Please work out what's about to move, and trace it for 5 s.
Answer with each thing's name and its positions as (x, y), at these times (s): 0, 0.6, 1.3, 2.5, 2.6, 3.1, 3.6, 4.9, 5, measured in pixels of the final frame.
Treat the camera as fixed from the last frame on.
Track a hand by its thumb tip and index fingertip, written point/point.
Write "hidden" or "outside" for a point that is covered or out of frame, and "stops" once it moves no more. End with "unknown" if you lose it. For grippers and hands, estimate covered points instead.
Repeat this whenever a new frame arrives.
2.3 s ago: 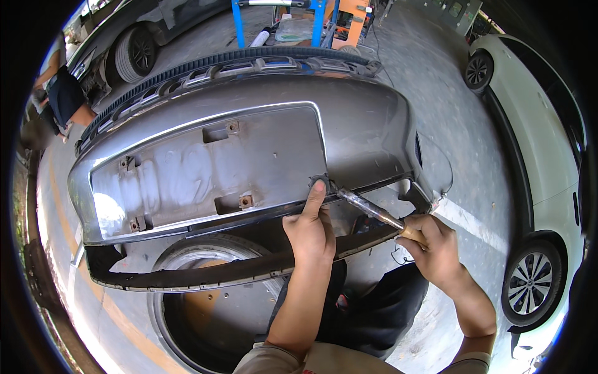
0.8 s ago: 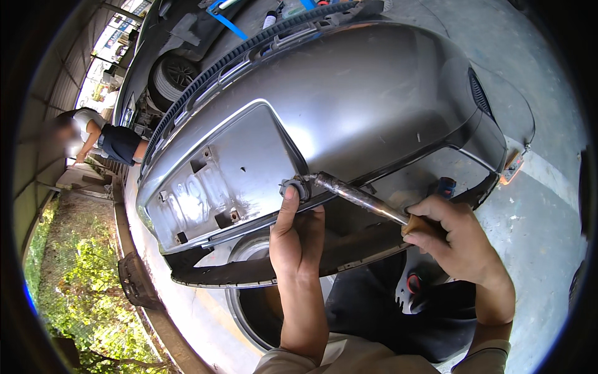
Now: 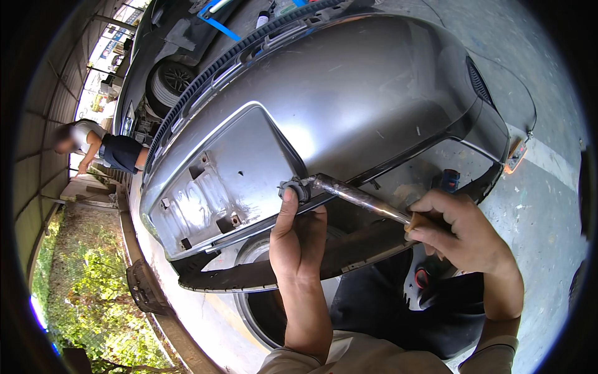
soldering iron with wooden handle: (376, 206) (366, 218) (323, 258) (334, 257) (334, 258) (334, 255) (334, 256) (341, 255) (339, 254)
left hand: (285, 193)/(286, 186) (284, 196)/(282, 188) (261, 214)/(259, 203) (268, 206)/(274, 196) (267, 206)/(273, 196) (268, 207)/(273, 198) (268, 207)/(273, 197) (265, 208)/(268, 198) (264, 209)/(267, 200)
right hand: (412, 235)/(417, 218) (401, 257)/(412, 229) (343, 305)/(351, 287) (360, 300)/(367, 279) (360, 299)/(367, 279) (359, 298)/(366, 278) (361, 299)/(366, 279) (370, 295)/(377, 275) (369, 294)/(375, 274)

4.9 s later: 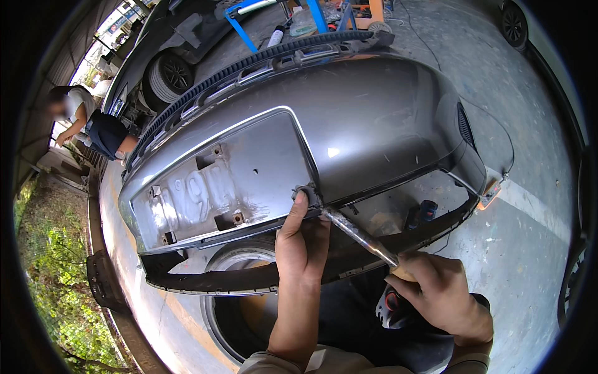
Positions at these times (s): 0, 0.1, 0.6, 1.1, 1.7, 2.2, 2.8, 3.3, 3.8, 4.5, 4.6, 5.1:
soldering iron with wooden handle: (370, 243) (369, 242) (365, 240) (363, 241) (365, 249) (361, 252) (356, 252) stops
left hand: (299, 196)/(300, 189) (297, 197)/(299, 190) (294, 199)/(294, 193) (285, 210)/(284, 202) (270, 218)/(277, 210) (280, 215)/(281, 206) (291, 208)/(288, 202) (285, 206)/(286, 203) (283, 207)/(283, 204) (269, 215)/(275, 206) (268, 216)/(276, 206) (263, 219)/(273, 209)
right hand: (393, 281)/(405, 258) (392, 279)/(403, 257) (392, 274)/(399, 252) (383, 284)/(399, 262) (382, 296)/(393, 274) (380, 297)/(390, 275) (371, 293)/(386, 271) stops

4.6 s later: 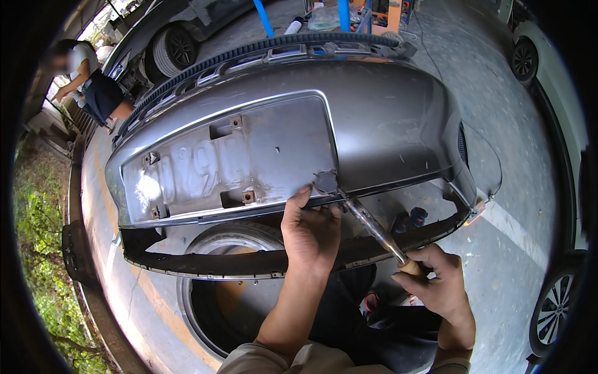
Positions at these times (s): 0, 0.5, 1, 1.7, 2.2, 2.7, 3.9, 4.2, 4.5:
soldering iron with wooden handle: (382, 237) (381, 237) (382, 236) (386, 235) (385, 235) (385, 234) (533, 232) (478, 293) hidden
left hand: (302, 190)/(309, 180) (297, 192)/(307, 182) (315, 188)/(313, 182) (321, 187)/(314, 183) (320, 188)/(313, 184) (320, 190)/(310, 184) (305, 234)/(327, 225) (360, 293)/(365, 304) (374, 293)/(370, 300)
right hand: (394, 278)/(411, 255) (393, 279)/(410, 257) (395, 279)/(411, 257) (398, 279)/(412, 257) (397, 278)/(411, 256) (396, 278)/(411, 256) (527, 232)/(525, 225) (481, 284)/(477, 286) (447, 306)/(445, 309)

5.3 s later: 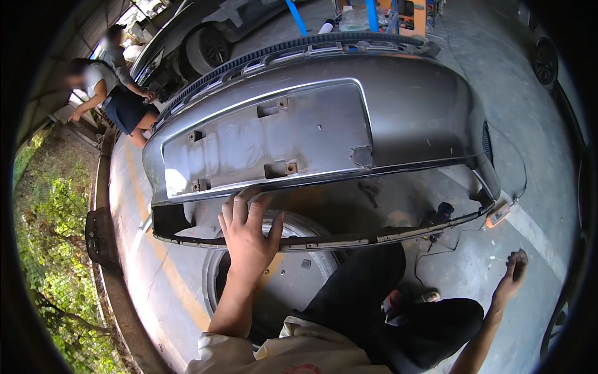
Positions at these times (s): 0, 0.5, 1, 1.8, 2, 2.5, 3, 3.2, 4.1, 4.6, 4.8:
left hand: (273, 215)/(265, 195) (283, 206)/(267, 186) (292, 201)/(279, 186) (321, 205)/(309, 184) (342, 215)/(332, 193) (360, 214)/(342, 171) (358, 173)/(365, 162) (366, 170)/(366, 167) (371, 163)/(372, 161) (382, 167)/(386, 159) (379, 167)/(384, 157)
right hand: (513, 260)/(517, 252) (407, 234)/(407, 219) (403, 181)/(400, 166) (408, 175)/(411, 176) (407, 179)/(406, 166) (397, 182)/(397, 164) (389, 162)/(396, 157) (386, 160)/(391, 154) (391, 155)/(399, 152) (423, 175)/(429, 168) (412, 191)/(418, 183)

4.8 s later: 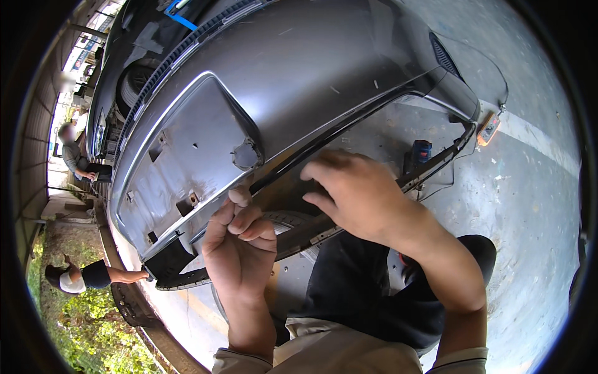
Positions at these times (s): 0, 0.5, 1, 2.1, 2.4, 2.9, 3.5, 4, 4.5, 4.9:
left hand: (221, 204)/(227, 183) (232, 230)/(239, 195) (319, 319)/(322, 313) (183, 294)/(168, 280) (159, 252)/(146, 241) (161, 243)/(150, 234) (166, 234)/(152, 224) (318, 319)/(325, 314) (379, 283)/(384, 279) (389, 284)/(389, 275)
right hand: (313, 195)/(318, 180) (307, 208)/(307, 190) (249, 250)/(239, 246) (294, 276)/(296, 267) (295, 284)/(295, 275) (298, 280)/(297, 270) (300, 272)/(301, 262) (309, 267)/(309, 257) (351, 251)/(350, 247) (378, 266)/(377, 254)

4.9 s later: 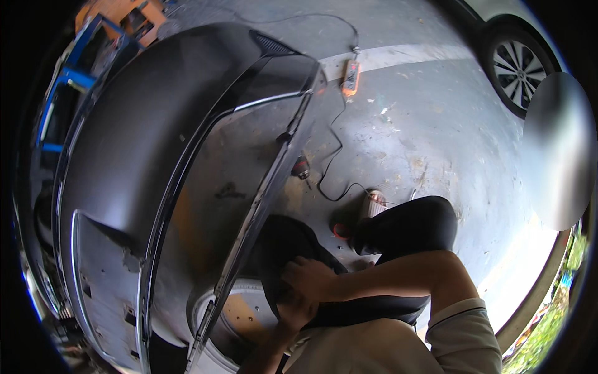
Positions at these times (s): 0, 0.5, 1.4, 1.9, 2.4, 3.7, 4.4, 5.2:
left hand: (316, 295)/(311, 288) (286, 332)/(283, 328) (285, 359)/(283, 357) outside outside (108, 372)/(96, 365) outside/(301, 371) (301, 286)/(299, 280)
right hand: (296, 288)/(288, 278) (255, 322)/(256, 317) (247, 347)/(254, 339) (246, 348)/(253, 340) (245, 341)/(252, 333) (249, 343)/(256, 333) (246, 340)/(254, 336) (248, 335)/(248, 324)

